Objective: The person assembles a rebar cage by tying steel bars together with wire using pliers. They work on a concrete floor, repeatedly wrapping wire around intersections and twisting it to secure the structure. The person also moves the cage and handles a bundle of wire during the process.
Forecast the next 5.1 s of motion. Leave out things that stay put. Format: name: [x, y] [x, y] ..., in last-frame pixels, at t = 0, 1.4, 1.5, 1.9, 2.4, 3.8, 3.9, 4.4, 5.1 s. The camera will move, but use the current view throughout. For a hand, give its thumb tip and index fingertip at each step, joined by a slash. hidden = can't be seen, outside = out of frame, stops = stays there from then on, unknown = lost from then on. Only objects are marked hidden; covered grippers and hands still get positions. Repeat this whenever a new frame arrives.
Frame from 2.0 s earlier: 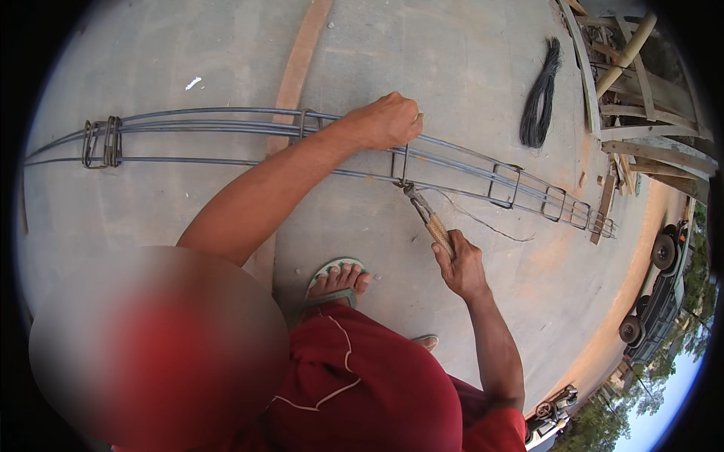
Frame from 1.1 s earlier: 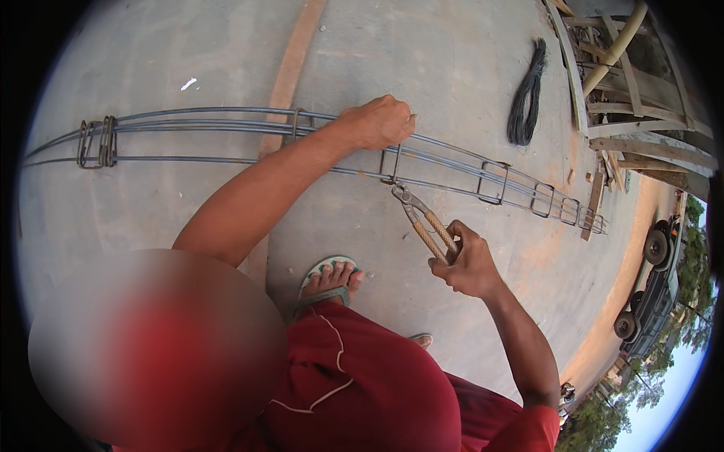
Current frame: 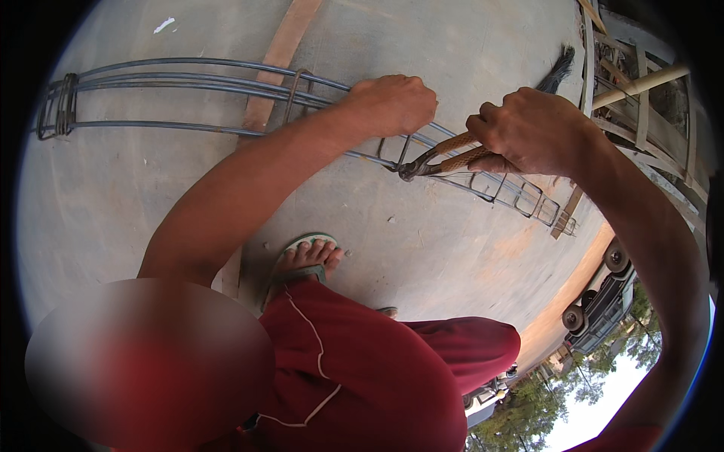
long-handled pincer pliers: [448, 157] [416, 216] [414, 216] [409, 223] [416, 222] [428, 224] stops
short piece of thin tie wire: [464, 188] [467, 211] [449, 195] [416, 211] [377, 228] [360, 200] [355, 199] [392, 174] [400, 185]
left hand: [428, 110]/[409, 116] [425, 98]/[390, 100] [425, 98]/[389, 101] [426, 97]/[391, 104] [451, 91]/[410, 98] [360, 159]/[373, 165] [344, 141]/[359, 152] [374, 74]/[347, 76] [391, 87]/[366, 95]
right hand: [478, 165]/[496, 132] [419, 248]/[430, 247] [416, 248]/[423, 250] [402, 259]/[416, 250] [414, 250]/[417, 253] [357, 223]/[352, 199] [367, 218]/[355, 207] [406, 200]/[387, 201] [403, 181]/[387, 181]

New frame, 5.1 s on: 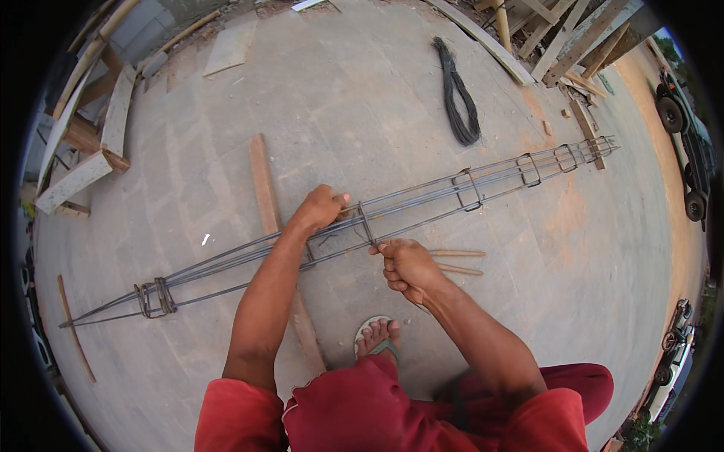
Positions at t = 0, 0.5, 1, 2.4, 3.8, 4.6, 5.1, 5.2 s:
short piece of thin tie wire: [382, 250] [387, 252] [389, 241] [368, 188] [374, 194] [374, 202] [372, 189] [370, 187]
left hand: [349, 197]/[342, 213] [346, 203]/[340, 212] [359, 202]/[353, 209] [359, 195]/[352, 196] [369, 197]/[363, 197] stops
right hand: [381, 246]/[373, 253] [383, 245]/[374, 251] [377, 237]/[377, 240] [366, 199]/[379, 186] [386, 201]/[383, 193] [379, 209]/[374, 207] [374, 183]/[379, 181] [368, 180]/[372, 178]

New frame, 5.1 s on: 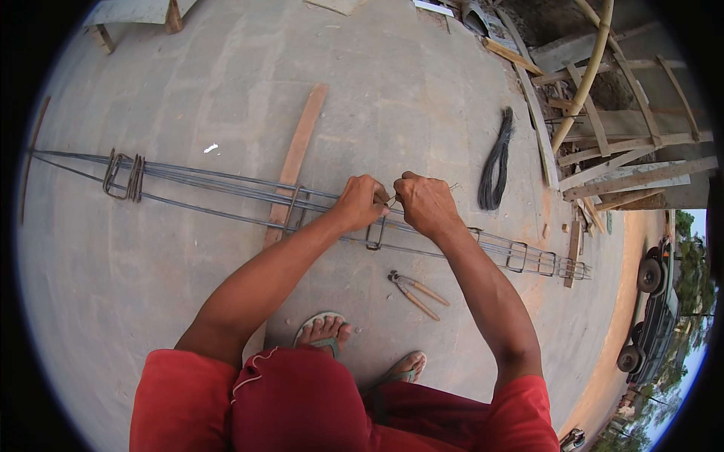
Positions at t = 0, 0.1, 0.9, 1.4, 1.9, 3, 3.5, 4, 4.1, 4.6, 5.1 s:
long-handled pincer pliers: [417, 293] [417, 293] [417, 293] [410, 295] [461, 247] [420, 180] [421, 188] [430, 208] [433, 214] [431, 211] [431, 190]
short piece of thin tie wire: [397, 199] [397, 197] [373, 196] [410, 199] [410, 199] [420, 192] [399, 169] [424, 218] [417, 221] [416, 216] [424, 208]
left hand: [384, 207]/[384, 201] [386, 207]/[386, 202] [371, 201]/[369, 198] [381, 225]/[376, 202] [382, 229]/[374, 209] [389, 227]/[376, 212] [390, 231]/[378, 216] [390, 236]/[382, 218] [392, 235]/[383, 218] [394, 233]/[384, 215] [395, 231]/[385, 212]
right hand: [403, 196]/[407, 196] [400, 190]/[404, 190] [383, 200]/[390, 195] [412, 314]/[425, 298] [465, 262]/[459, 251] [432, 162]/[440, 150] [447, 174]/[431, 165] [442, 213]/[462, 205] [441, 220]/[461, 217] [440, 206]/[470, 224] [460, 194]/[455, 169]

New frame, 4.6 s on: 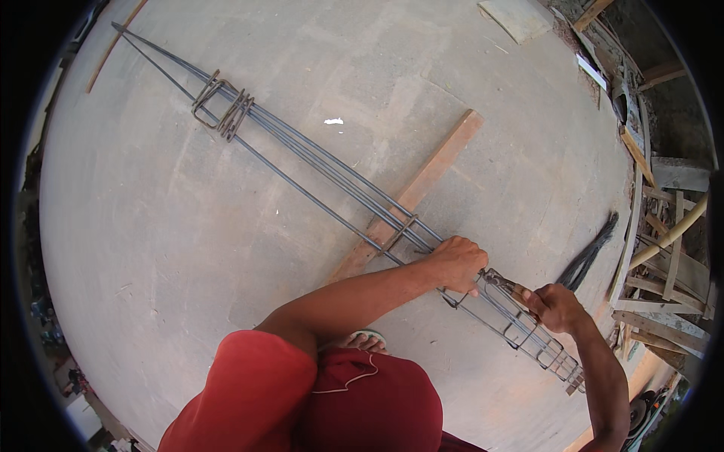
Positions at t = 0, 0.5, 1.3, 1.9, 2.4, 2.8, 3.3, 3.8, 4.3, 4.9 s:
long-handled pincer pliers: [515, 292] [526, 277] [519, 289] [524, 297] [522, 284] [524, 301] [521, 277] [512, 295] [517, 312] [437, 362]
short piece of thin tie wire: [501, 292] [513, 293] [519, 271] [506, 307] [509, 299] [535, 286] [516, 293] [500, 300] [524, 296] [408, 299]
left hand: [473, 295]/[473, 271] [475, 294]/[476, 269] [472, 293]/[474, 268] [469, 294]/[472, 271] [468, 293]/[469, 266] [468, 293]/[471, 262] [467, 293]/[470, 263] [467, 294]/[470, 265] [475, 288]/[482, 254] [411, 302]/[396, 303]
right hand: [525, 294]/[537, 320] [547, 293]/[556, 270] [538, 318]/[550, 305] [528, 294]/[542, 325] [541, 293]/[545, 279] [523, 299]/[537, 328] [539, 291]/[550, 275] [517, 330]/[527, 313] [521, 311]/[501, 333] [440, 382]/[423, 364]

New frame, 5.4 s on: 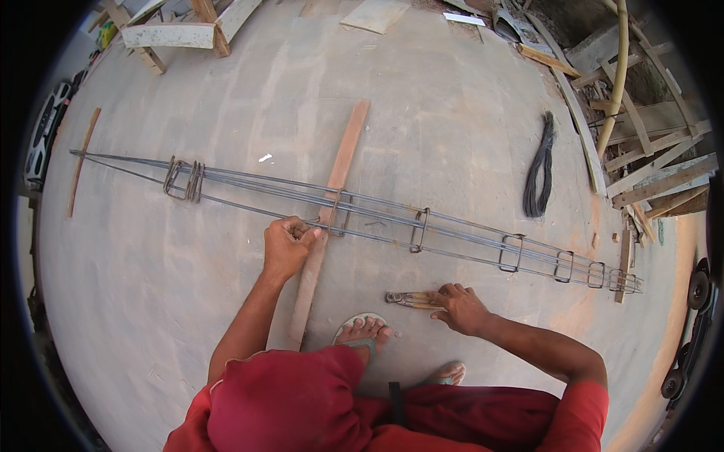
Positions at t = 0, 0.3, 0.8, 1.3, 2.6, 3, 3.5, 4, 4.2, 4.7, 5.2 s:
short piece of thin tie wire: [305, 229] hidden hidden hidden hidden hidden hidden hidden hidden [325, 235] outside
rectangular steel stirrup: [340, 212] [340, 212] [338, 214] [340, 215] [328, 209] [325, 208] [305, 198] [289, 205] [297, 205] [305, 207] [305, 207]
left hand: [315, 231]/[308, 237] [333, 216]/[326, 220] [332, 212]/[326, 217] [332, 214]/[323, 221] [321, 207]/[312, 217] [322, 208]/[312, 218] [301, 200]/[295, 211] [283, 204]/[277, 215] [290, 207]/[283, 218] [329, 184]/[337, 200] outside
right hand: [433, 313]/[429, 291] [440, 252]/[450, 230] [434, 248]/[445, 231] [420, 254]/[431, 246] [414, 240]/[407, 242] [416, 243]/[410, 245] [418, 240]/[411, 242] [412, 239]/[408, 244] [415, 235]/[417, 246] [471, 238]/[469, 253] outside/[521, 423]

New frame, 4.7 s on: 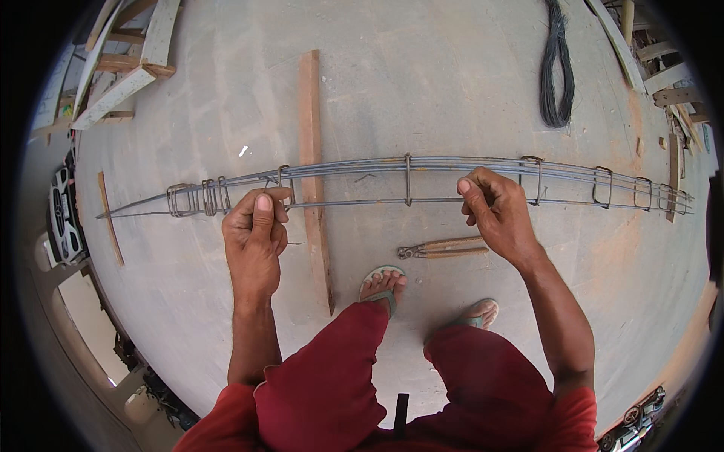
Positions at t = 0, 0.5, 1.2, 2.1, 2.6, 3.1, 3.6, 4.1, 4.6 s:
long steel rebar cage: [408, 179] [408, 179] [408, 179] [408, 179] [408, 179] [408, 179] [408, 179] [408, 179] [85, 216]
short piece of thin tie wire: [285, 240] outside outside [161, 419] [94, 329] hidden hidden hidden hidden
bunch of rectangular steel stirrups: [184, 200] [184, 200] [184, 200] [184, 200] [184, 200] [202, 199] [166, 206] [132, 211] [114, 217]
left hand: [268, 192]/[290, 196] outside outside [168, 430]/[169, 430] [93, 336]/[94, 321] [118, 304]/[122, 298] [106, 300]/[111, 301] [102, 274]/[105, 275] [105, 219]/[110, 218]
right hand: [457, 188]/[462, 202] outside outside [144, 419]/[163, 414] [89, 332]/[99, 331] [204, 207]/[214, 201] [165, 210]/[172, 211] [130, 215]/[133, 215] [111, 220]/[114, 221]

